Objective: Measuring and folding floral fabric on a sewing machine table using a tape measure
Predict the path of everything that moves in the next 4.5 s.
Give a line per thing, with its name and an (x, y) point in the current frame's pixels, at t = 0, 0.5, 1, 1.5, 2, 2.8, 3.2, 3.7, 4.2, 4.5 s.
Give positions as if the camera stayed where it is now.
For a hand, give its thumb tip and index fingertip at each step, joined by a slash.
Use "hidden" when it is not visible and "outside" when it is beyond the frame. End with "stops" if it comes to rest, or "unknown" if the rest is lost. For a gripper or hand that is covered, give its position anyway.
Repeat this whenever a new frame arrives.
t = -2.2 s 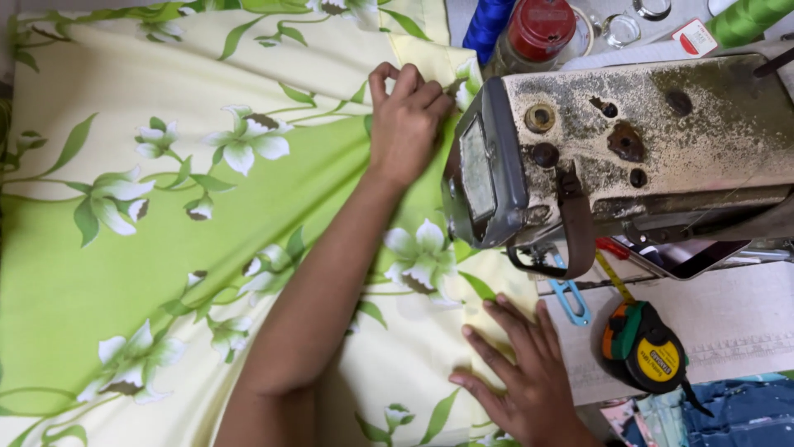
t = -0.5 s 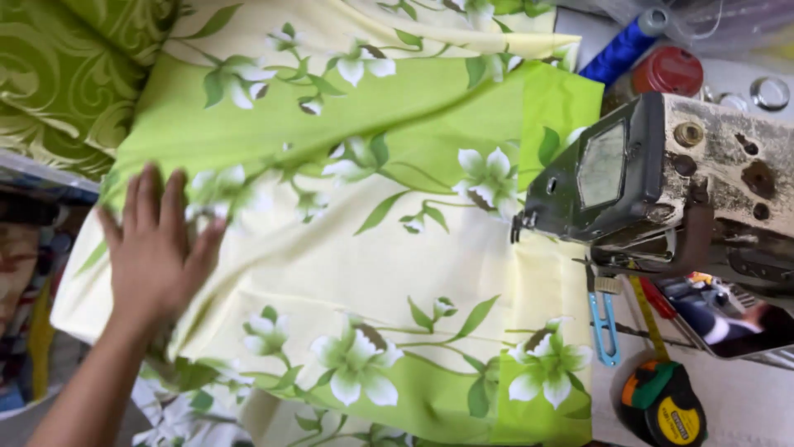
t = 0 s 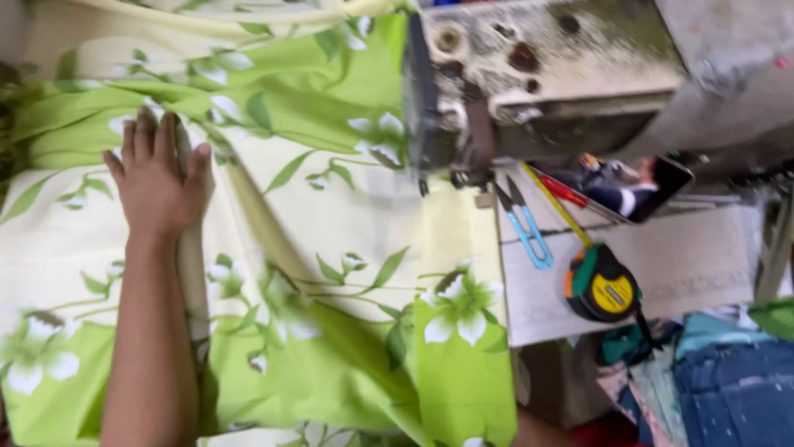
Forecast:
green and cream floral fabric: (279, 223) (288, 267) (293, 298) (300, 282) (292, 292) (284, 313) (287, 308) (284, 306) (279, 294) (281, 261)
orange, green and black tape measure: (603, 284) (603, 284) (603, 284) (603, 284) (653, 321) (629, 321) (630, 323) (655, 285) (604, 271) (604, 271)
left hand: (205, 147)/(170, 114) (318, 395)/(339, 373) (509, 431)/(483, 372) (485, 400)/(479, 368) (481, 398)/(495, 379) (467, 403)/(483, 400) (468, 405)/(468, 385) (468, 403)/(461, 383) (461, 398)/(457, 374) (398, 399)/(410, 400)

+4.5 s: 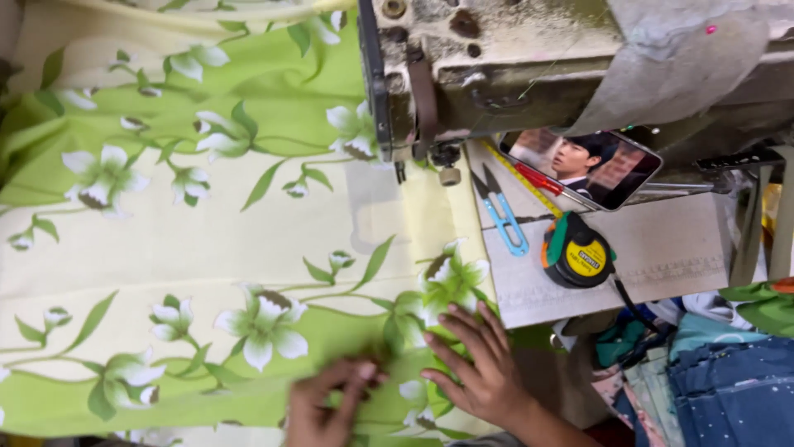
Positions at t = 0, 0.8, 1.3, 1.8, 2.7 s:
green and cream floral fabric: (254, 236) (226, 201) (239, 170) (232, 136) (254, 90)
left hand: (368, 374)/(381, 376) (382, 139)/(387, 135) (381, 102)/(379, 109) (380, 56)/(385, 62) (402, 6)/(386, 16)
right hand: (421, 373)/(426, 338) (414, 356)/(422, 330) (405, 322)/(415, 293) (397, 292)/(407, 242) (397, 244)/(412, 199)

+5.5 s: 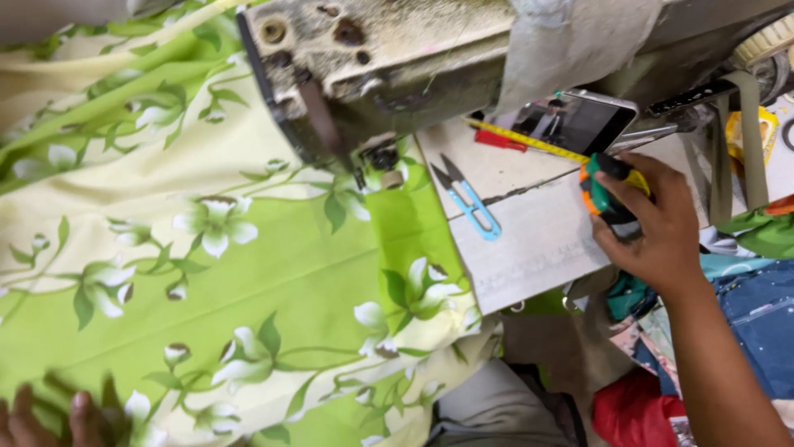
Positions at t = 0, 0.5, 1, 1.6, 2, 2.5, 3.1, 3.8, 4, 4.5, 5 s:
green and cream floral fabric: (230, 255) (230, 300) (232, 329) (255, 306) (260, 316) (249, 324) (218, 294) (228, 294) (234, 291) (239, 304) (232, 315)
orange, green and black tape measure: (615, 190) (620, 188) (620, 188) (620, 188) (620, 188) (620, 188) (620, 188) (620, 188) (620, 188) (653, 214) (578, 250)
light blue thread snips: (466, 199) (466, 199) (466, 199) (466, 199) (466, 199) (466, 196) (479, 188) stops
left hand: (99, 423)/(80, 404) (96, 400)/(39, 381) (94, 408)/(34, 385) outside/(364, 399) (447, 420)/(450, 379) (443, 415)/(464, 405) (449, 395)/(468, 387) (441, 346)/(426, 341) (444, 343)/(434, 339) (428, 358)/(437, 371) (426, 362)/(434, 372)
right hand: (595, 214)/(597, 180) (462, 353)/(482, 303) outside/(506, 444) outside outside (478, 259)/(472, 242) (424, 387)/(419, 349) (457, 368)/(432, 363) (525, 290)/(518, 284) (618, 244)/(641, 205) (560, 272)/(559, 240)

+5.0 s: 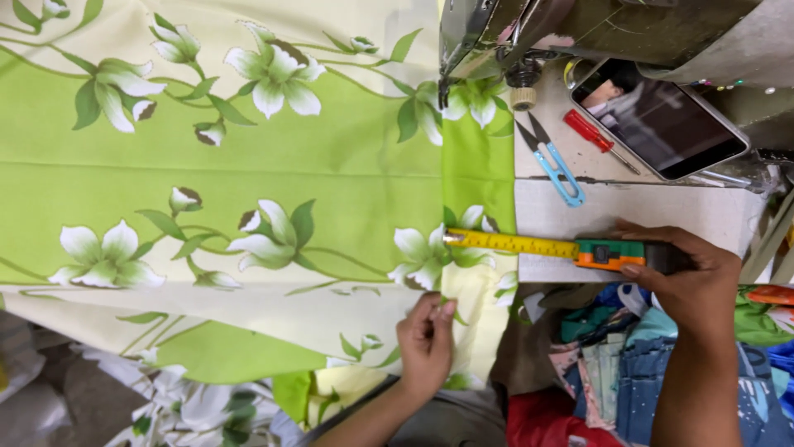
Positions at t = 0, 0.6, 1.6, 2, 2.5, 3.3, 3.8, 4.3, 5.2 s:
green and cream floral fabric: (267, 180) (269, 183) (269, 185) (271, 180) (277, 175) (282, 176) (289, 168) (266, 148) (262, 101)
orange, green and black tape measure: (627, 256) (627, 259) (622, 261) (627, 260) (680, 223) (670, 218) stops
left hand: (452, 304)/(453, 317) (446, 307)/(447, 327) (442, 312)/(448, 307) (442, 313)/(443, 301) (444, 312)/(448, 307) (445, 311)/(450, 306) (398, 310)/(414, 286) (440, 70)/(443, 34) (429, 15)/(449, 9)
right hand: (615, 267)/(625, 238) (614, 269)/(624, 242) (611, 272)/(620, 245) (624, 267)/(632, 242) (677, 213)/(699, 222) (565, 261)/(584, 248) (434, 308)/(448, 276) (435, 292)/(444, 271) (433, 249)/(445, 221)

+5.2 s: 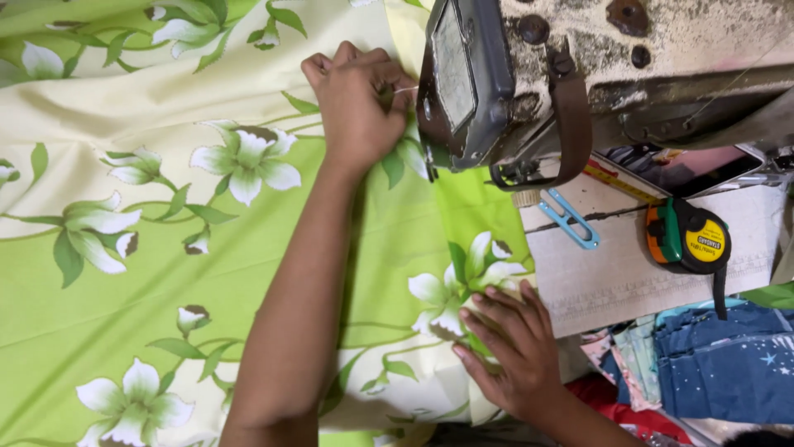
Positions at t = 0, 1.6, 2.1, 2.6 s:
green and cream floral fabric: (242, 242) (292, 194) (272, 199) (273, 208)
left hand: (395, 98)/(416, 89) (381, 94)/(381, 44) (124, 301)/(72, 254) (114, 260)/(52, 198)
right hand: (454, 345)/(461, 316) (445, 283)/(464, 215) unknown

